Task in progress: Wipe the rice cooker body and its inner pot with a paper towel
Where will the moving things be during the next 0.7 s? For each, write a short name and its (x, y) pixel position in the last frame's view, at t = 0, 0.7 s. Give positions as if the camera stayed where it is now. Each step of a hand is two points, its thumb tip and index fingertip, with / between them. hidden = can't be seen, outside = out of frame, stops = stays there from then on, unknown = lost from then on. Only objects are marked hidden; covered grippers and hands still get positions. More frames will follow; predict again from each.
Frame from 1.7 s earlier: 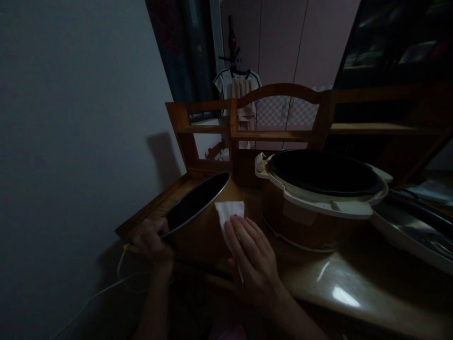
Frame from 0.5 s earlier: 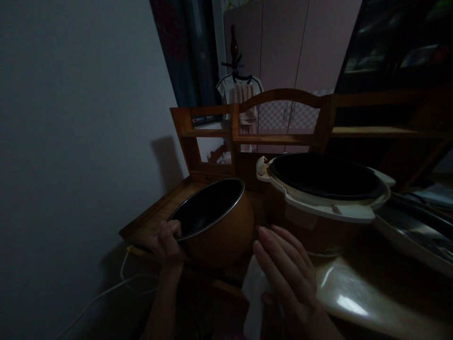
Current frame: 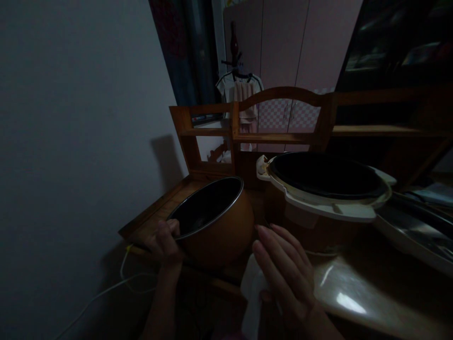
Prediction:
white paper towel: (252, 289) (319, 303)
right hand: (265, 296)/(258, 250) (320, 244)/(281, 246)

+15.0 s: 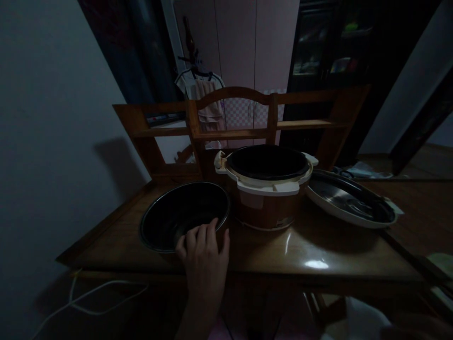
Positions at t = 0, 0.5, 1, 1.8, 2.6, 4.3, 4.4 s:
gold inner pot with black interior: (185, 221) (174, 221) (161, 220) (159, 206) (171, 207) hidden (159, 227)
white paper towel: hidden hidden (236, 237) (230, 245) (194, 247) (251, 268) (237, 247)

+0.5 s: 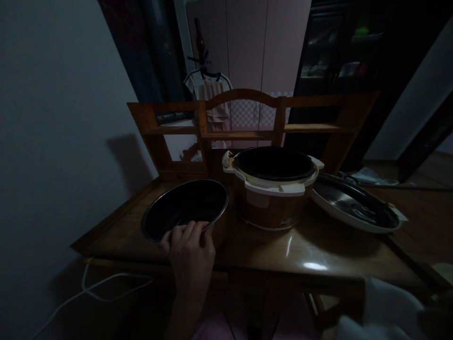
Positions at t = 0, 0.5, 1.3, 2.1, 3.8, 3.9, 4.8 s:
gold inner pot with black interior: (184, 216) (172, 215) (169, 202) (181, 202) hidden (169, 221) (160, 226)
white paper towel: hidden (244, 234) (236, 242) (202, 241) (255, 265) (243, 244) (188, 205)

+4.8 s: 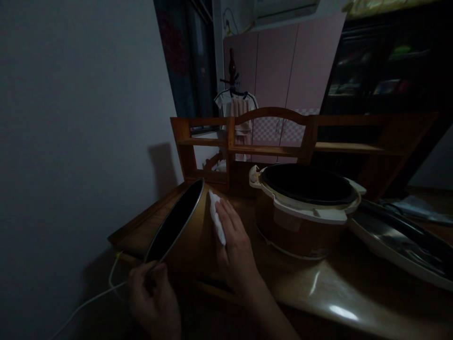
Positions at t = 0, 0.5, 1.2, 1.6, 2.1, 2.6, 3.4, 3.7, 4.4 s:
gold inner pot with black interior: (188, 232) (185, 232) (187, 228) (188, 228) (189, 230) (191, 230) (193, 228) (195, 229) (198, 232)
white paper towel: (217, 216) (209, 220) (210, 221) (213, 220) (217, 226) (227, 218) (227, 223) (231, 222) (233, 210)
left hand: (162, 262)/(160, 265) (156, 263)/(152, 267) (161, 256)/(156, 262) (161, 256)/(157, 260) (164, 254)/(159, 259) (165, 253)/(160, 259) (175, 251)/(167, 256) (177, 251)/(169, 255) (171, 251)/(166, 252)
right hand: (223, 236)/(216, 202) (213, 250)/(201, 217) (207, 244)/(216, 211) (210, 253)/(215, 219) (225, 257)/(219, 232) (232, 241)/(229, 238) (215, 241)/(228, 212) (238, 240)/(230, 213) (235, 226)/(229, 201)

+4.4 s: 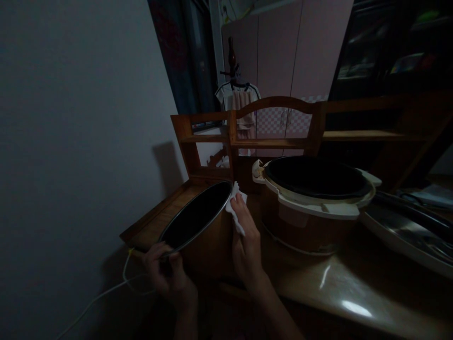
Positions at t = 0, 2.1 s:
white paper towel: (236, 207) (252, 191)
left hand: (175, 249)/(171, 250) (152, 237)/(156, 237)
right hand: (239, 223)/(231, 198) (247, 194)/(243, 187)

